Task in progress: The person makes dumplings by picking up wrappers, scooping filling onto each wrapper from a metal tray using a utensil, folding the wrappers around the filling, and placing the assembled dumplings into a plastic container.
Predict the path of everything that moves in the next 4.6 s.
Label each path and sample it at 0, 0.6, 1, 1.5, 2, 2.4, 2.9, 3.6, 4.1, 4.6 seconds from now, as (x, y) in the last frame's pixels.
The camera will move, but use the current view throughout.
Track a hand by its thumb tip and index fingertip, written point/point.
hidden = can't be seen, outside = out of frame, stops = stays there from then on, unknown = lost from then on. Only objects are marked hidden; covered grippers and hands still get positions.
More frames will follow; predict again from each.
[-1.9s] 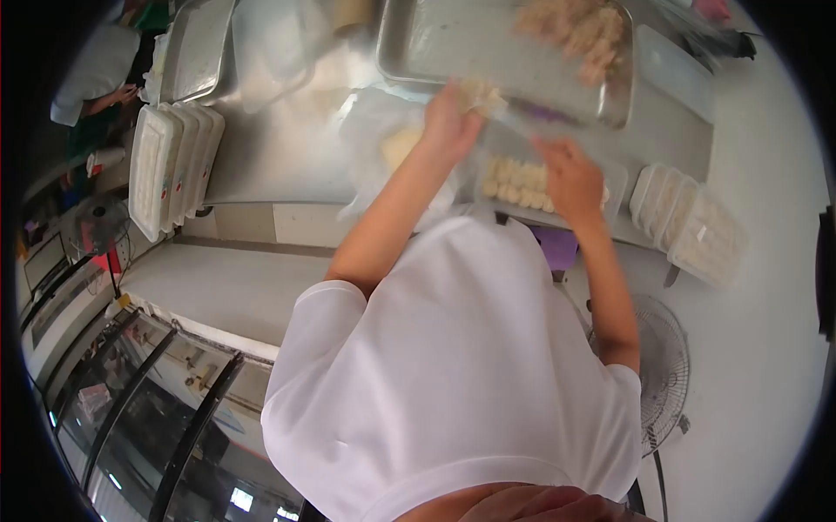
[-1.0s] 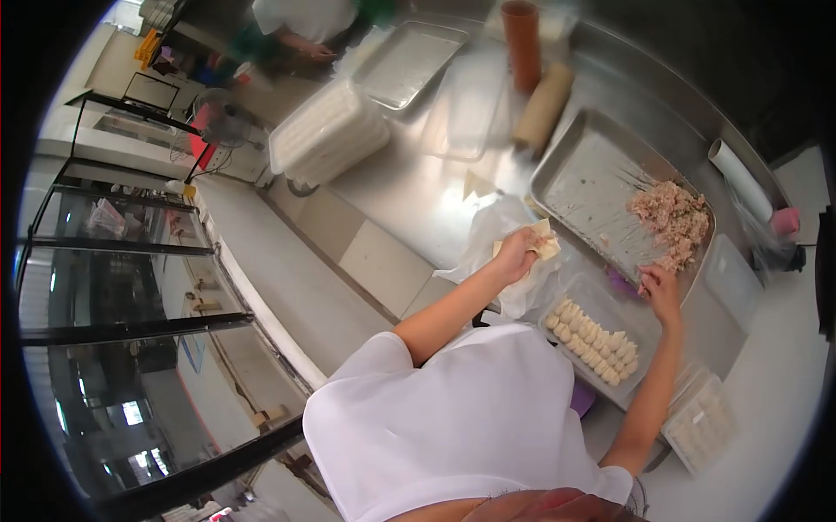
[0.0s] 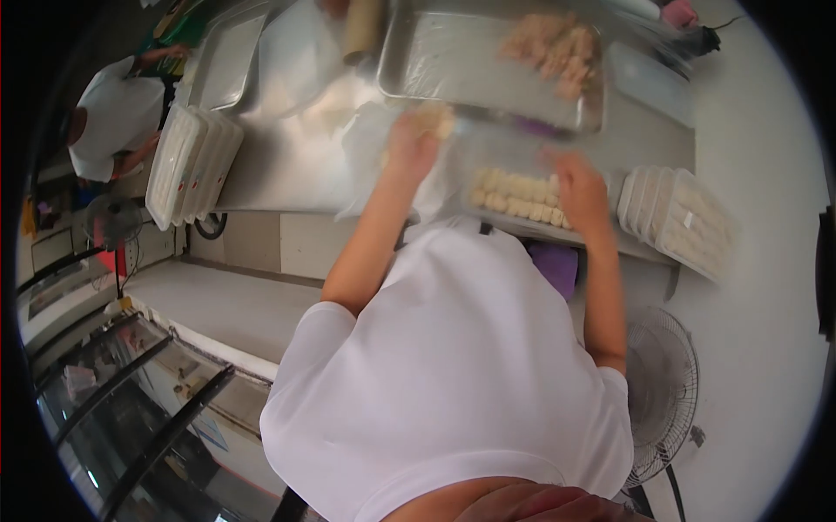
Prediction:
metal spreading knife: (525, 146) (583, 100) (557, 112) (499, 115) (492, 122) (490, 140) (601, 139) (590, 183) (615, 237) (605, 254)
yellow dumpling wrapper: (432, 123) (419, 140) (425, 144) (463, 103) (447, 111) (445, 135) (455, 129) (449, 145) (520, 185) hidden
left hand: (410, 110)/(433, 100) (397, 123)/(420, 117) (408, 128)/(429, 123) (449, 89)/(466, 82) (423, 94)/(454, 85) (465, 146)/(457, 128) (443, 124)/(459, 126) (423, 111)/(441, 145) (528, 187)/(536, 183) (551, 191)/(549, 176)
right hand: (564, 167)/(550, 149) (591, 117)/(588, 117) (583, 105)/(574, 107) (533, 152)/(514, 133) (530, 158)/(510, 139) (537, 172)/(515, 153) (623, 166)/(610, 150) (588, 208)/(592, 194) (606, 259)/(615, 248) (598, 281)/(605, 269)

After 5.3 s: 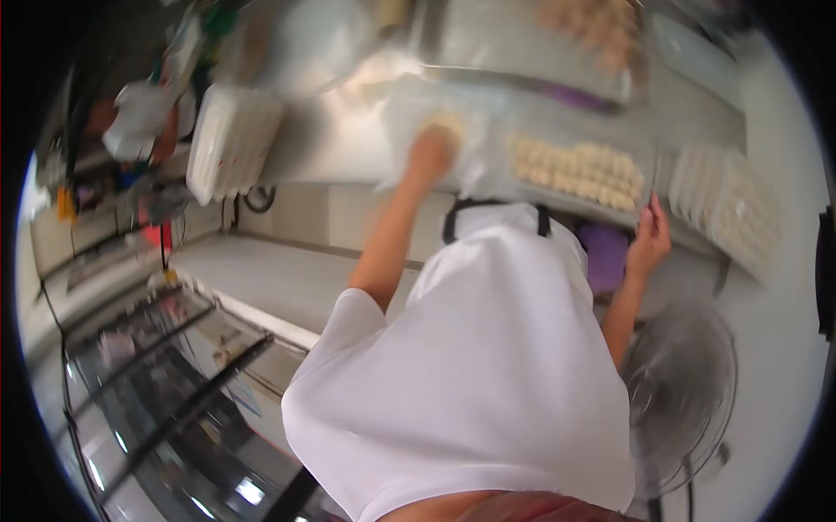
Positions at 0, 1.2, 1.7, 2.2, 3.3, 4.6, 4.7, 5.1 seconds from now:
metal spreading knife: (654, 180) (601, 123) (534, 129) (523, 127) (487, 139) (591, 78) (587, 75) (564, 73)
yellow dumpling wrapper: (447, 129) (453, 131) (460, 136) (459, 137) (395, 106) (447, 101) (447, 101) (478, 88)
left hand: (450, 143)/(443, 135) (449, 136)/(443, 134) (454, 144)/(449, 139) (460, 143)/(454, 140) (376, 95)/(387, 91) (421, 92)/(440, 82) (422, 91)/(440, 81) (455, 78)/(471, 70)
right hand: (648, 209)/(652, 195) (610, 153)/(607, 137) (563, 149)/(556, 136) (555, 147)/(548, 134) (530, 145)/(512, 137) (616, 73)/(612, 72) (612, 70)/(604, 69) (590, 72)/(582, 76)

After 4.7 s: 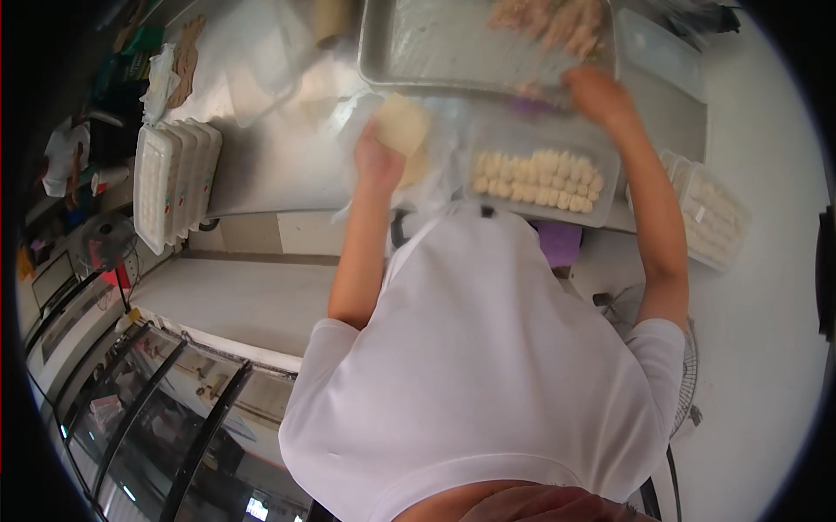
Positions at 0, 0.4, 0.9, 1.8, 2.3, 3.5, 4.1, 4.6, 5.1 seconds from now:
metal spreading knife: (551, 89) (531, 93) (514, 109) (585, 98) (544, 117) (536, 122) (570, 117) (628, 194) (621, 200)
yellow dumpling wrapper: (401, 124) (434, 108) (464, 90) (443, 84) (465, 89) (486, 112) (462, 101) (525, 147) hidden
left hand: (374, 116)/(392, 102) (409, 100)/(426, 87) (437, 73)/(460, 64) (409, 75)/(440, 62) (428, 81)/(460, 65) (500, 129)/(505, 99) (448, 71)/(466, 81) (542, 151)/(524, 161) (539, 168)/(541, 151)
right hand: (580, 85)/(571, 82) (559, 94)/(549, 96) (555, 145)/(542, 125) (585, 125)/(587, 121) (559, 131)/(556, 118) (557, 158)/(554, 139) (574, 133)/(577, 124) (623, 211)/(628, 199) (617, 222)/(623, 212)

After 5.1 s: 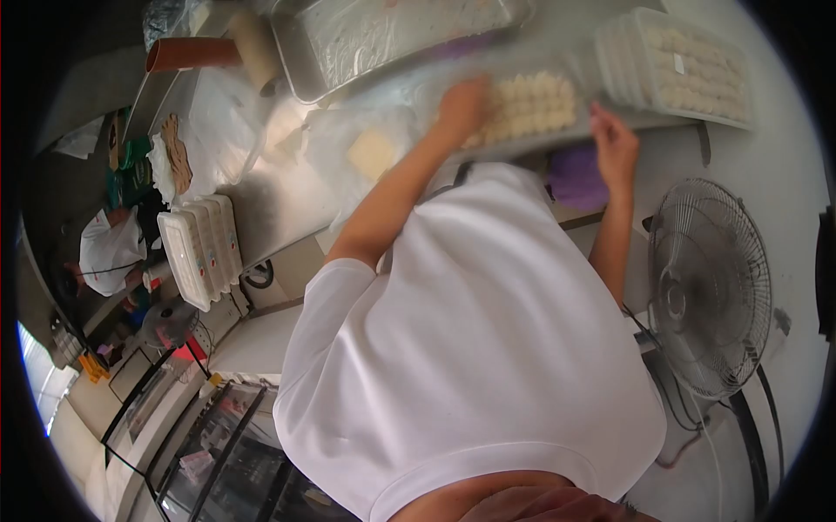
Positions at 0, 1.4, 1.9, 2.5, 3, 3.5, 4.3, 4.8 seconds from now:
metal spreading knife: (585, 89) (520, 31) outside (454, 18) (397, 54) (408, 56) (441, 42) (416, 60)
yellow dumpling wrapper: (371, 154) (337, 147) (331, 149) (343, 115) (351, 62) (361, 60) (366, 57) (378, 59)
left hand: (493, 101)/(487, 84) (312, 141)/(318, 137) (329, 143)/(325, 133) (322, 118)/(333, 103) (328, 66)/(341, 49) (337, 62)/(353, 45) (339, 57)/(360, 37) (343, 51)/(369, 34)
right hand: (594, 114)/(595, 101) (542, 47)/(531, 29) outside (476, 0)/(472, 3) (428, 55)/(414, 55) (454, 67)/(424, 56) (466, 53)/(457, 43) (452, 68)/(445, 58)

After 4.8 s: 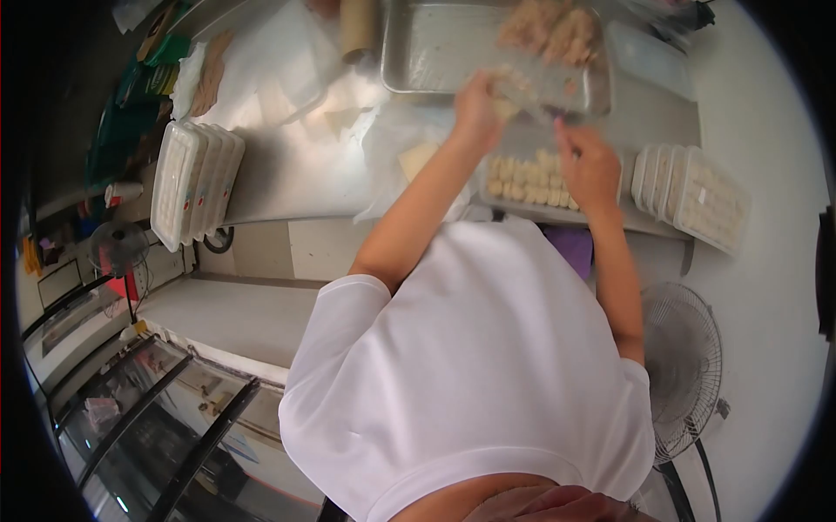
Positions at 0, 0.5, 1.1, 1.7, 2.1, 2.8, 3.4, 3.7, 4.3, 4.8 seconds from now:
metal spreading knife: (541, 114) (545, 117) (597, 107) (614, 177) (619, 192) (612, 178) (581, 145) (579, 149) (586, 125) (608, 65)
yellow dumpling wrapper: (511, 94) (487, 101) (492, 92) (530, 139) hidden hidden hidden hidden hidden hidden
yellow dumpling wrapper: hidden hidden hidden (438, 166) (438, 166) (438, 166) (427, 162) (431, 163) (424, 159) (409, 115)
left hand: (479, 67)/(506, 67) (504, 113)/(505, 94) (475, 60)/(496, 90) (546, 144)/(540, 149) (538, 159)/(539, 143) (439, 143)/(440, 135) (445, 169)/(436, 163) (434, 163)/(427, 160) (418, 143)/(415, 144) (395, 101)/(403, 101)
right hand: (566, 137)/(564, 125) (567, 144)/(564, 126) (606, 120)/(608, 108) (614, 197)/(618, 187) (617, 211)/(622, 203) (613, 194)/(616, 184) (587, 169)/(591, 157) (585, 173)/(589, 159) (583, 155)/(582, 136) (612, 86)/(607, 71)

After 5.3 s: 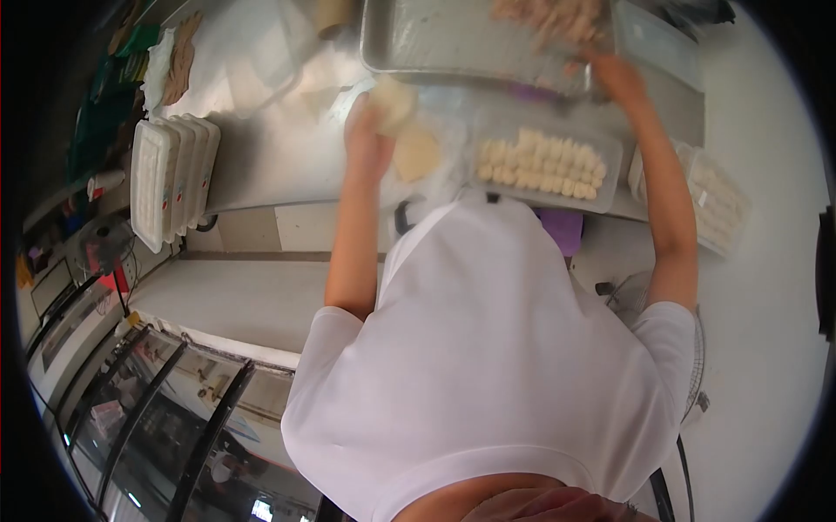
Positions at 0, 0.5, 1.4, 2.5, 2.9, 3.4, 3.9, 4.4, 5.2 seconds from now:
metal spreading knife: (566, 56) (559, 76) (575, 90) (526, 132) (532, 146) (546, 162) (573, 110) (612, 165) (632, 174)
yellow dumpling wrapper: (392, 104) (406, 114) (513, 101) (481, 111) (489, 126) (491, 142) (460, 119) (538, 143) hidden
left hand: (379, 103)/(382, 92) (389, 104)/(401, 94) (498, 69)/(521, 64) (457, 86)/(483, 83) (483, 162)/(491, 109) (491, 143)/(493, 126) (415, 68)/(448, 102) (526, 98)/(518, 132) (526, 145)/(527, 127)
right hand: (595, 61)/(581, 51) (590, 73)/(578, 70) (602, 94)/(595, 90) (565, 166)/(549, 145) (562, 174)/(550, 157) (590, 185)/(574, 164) (587, 136)/(585, 122) (614, 193)/(618, 179) (632, 201)/(637, 188)

